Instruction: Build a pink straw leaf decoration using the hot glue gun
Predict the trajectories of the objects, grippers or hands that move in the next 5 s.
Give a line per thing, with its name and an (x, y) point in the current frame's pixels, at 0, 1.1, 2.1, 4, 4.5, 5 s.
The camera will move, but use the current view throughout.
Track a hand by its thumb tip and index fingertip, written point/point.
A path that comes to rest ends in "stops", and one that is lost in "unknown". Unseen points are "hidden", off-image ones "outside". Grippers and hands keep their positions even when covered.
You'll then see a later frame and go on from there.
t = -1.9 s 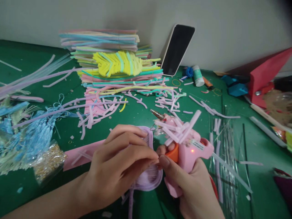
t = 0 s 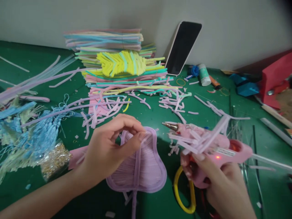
pink hot glue gun: (211, 150) (189, 150) (190, 150) (225, 139) (223, 140) (186, 131)
right hand: (189, 149)/(186, 163) (173, 153)/(180, 172) (172, 152)/(180, 171) (228, 127)/(215, 128) (227, 125)/(209, 130) (177, 141)/(180, 143)

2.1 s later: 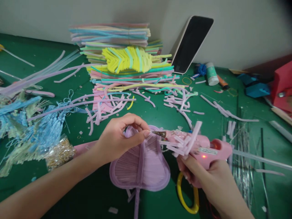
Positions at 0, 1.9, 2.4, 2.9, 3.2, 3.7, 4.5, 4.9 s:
pink hot glue gun: (198, 150) (231, 140) (230, 141) (197, 131) stops
right hand: (178, 152)/(185, 171) (236, 129)/(222, 129) (235, 127)/(215, 131) (184, 140)/(185, 142) (145, 123)/(146, 126) (139, 129)/(143, 130) (138, 127)/(142, 130) (145, 127)/(144, 129)

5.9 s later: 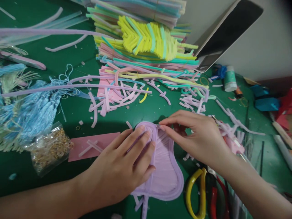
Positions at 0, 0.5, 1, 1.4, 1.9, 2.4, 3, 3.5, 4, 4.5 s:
lilac-pink leaf-shaped fan: (153, 163) (153, 163) (153, 163) (154, 163) (153, 162) (153, 162) (153, 162) (153, 163) (151, 164) (154, 177)
left hand: (151, 165)/(154, 146) (150, 166)/(154, 146) (151, 166)/(155, 145) (151, 166)/(154, 145) (150, 165)/(154, 145) (150, 166)/(154, 145) (150, 166)/(154, 145) (150, 165)/(154, 146) (145, 149)/(149, 128) (160, 149)/(147, 150)
right hand: (165, 126)/(161, 127) (160, 126)/(158, 129) (159, 126)/(156, 129) (166, 125)/(163, 125) (161, 126)/(159, 128) (161, 126)/(158, 129) (161, 126)/(160, 129) (159, 127)/(157, 129) (162, 126)/(161, 130) (166, 138)/(162, 140)

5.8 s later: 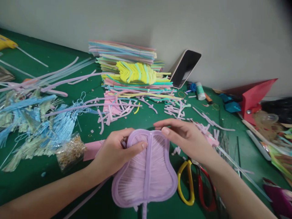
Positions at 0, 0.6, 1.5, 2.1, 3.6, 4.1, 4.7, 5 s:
lilac-pink leaf-shaped fan: (147, 169) (147, 170) (153, 178) (162, 157) (161, 139) (166, 139) (171, 136) (174, 136)
long lilac pipe cleaner: (95, 192) (95, 192) (95, 192) (108, 122) (114, 116) stops
left hand: (146, 142)/(140, 147) (146, 143)/(140, 147) (146, 135)/(136, 149) (115, 128)/(113, 126) (151, 131)/(151, 134) (165, 161)/(160, 142) (161, 158)/(150, 134) (158, 162)/(153, 145)
right hand: (161, 130)/(155, 128) (183, 115)/(181, 122) (174, 144)/(173, 136) (178, 136)/(174, 132) (188, 141)/(176, 148) (194, 154)/(179, 159) (193, 159)/(182, 161) (201, 159)/(186, 161)

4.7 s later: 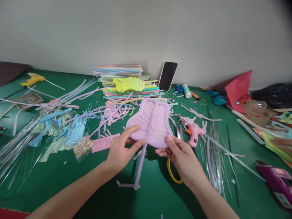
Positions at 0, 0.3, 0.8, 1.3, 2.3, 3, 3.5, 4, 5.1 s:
lilac-pink leaf-shaped fan: (152, 125) (153, 124) (151, 125) (142, 127) (144, 127) (144, 128) (144, 130) (144, 130) (137, 122)
left hand: (146, 141)/(138, 126) (143, 143)/(140, 133) (139, 135)/(136, 121) (140, 135)/(146, 132) (142, 137)/(148, 134) (142, 137)/(147, 133) (142, 137)/(148, 134) (142, 137)/(148, 134) (138, 131)/(142, 126)
right hand: (165, 136)/(163, 143) (169, 135)/(165, 142) (170, 132)/(166, 143) (148, 150)/(148, 149) (149, 148)/(146, 149) (150, 149)/(149, 151) (149, 148)/(149, 151) (150, 149)/(148, 151) (157, 150)/(155, 147)

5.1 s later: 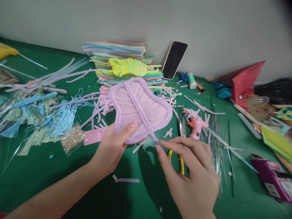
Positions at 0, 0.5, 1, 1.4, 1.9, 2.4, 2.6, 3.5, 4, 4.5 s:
lilac-pink leaf-shaped fan: (139, 111) (146, 115) (145, 118) (148, 121) (150, 120) (151, 119) (148, 115) (147, 112) (149, 118) (149, 124)
left hand: (140, 123)/(144, 116) (145, 128)/(151, 125) (137, 124)/(142, 121) (142, 127)/(149, 129) (144, 129)/(146, 136) (145, 129)/(151, 130) (142, 127)/(147, 122) (141, 127)/(144, 119) (144, 131)/(145, 125) (141, 135)/(137, 129)
right hand: (162, 146)/(161, 143) (156, 140)/(153, 138) (164, 147)/(157, 147) (145, 143)/(143, 142) (146, 143)/(146, 146) (147, 142)/(145, 144) (139, 160)/(138, 154) (158, 139)/(157, 133) (169, 136)/(165, 146) (179, 134)/(176, 145)

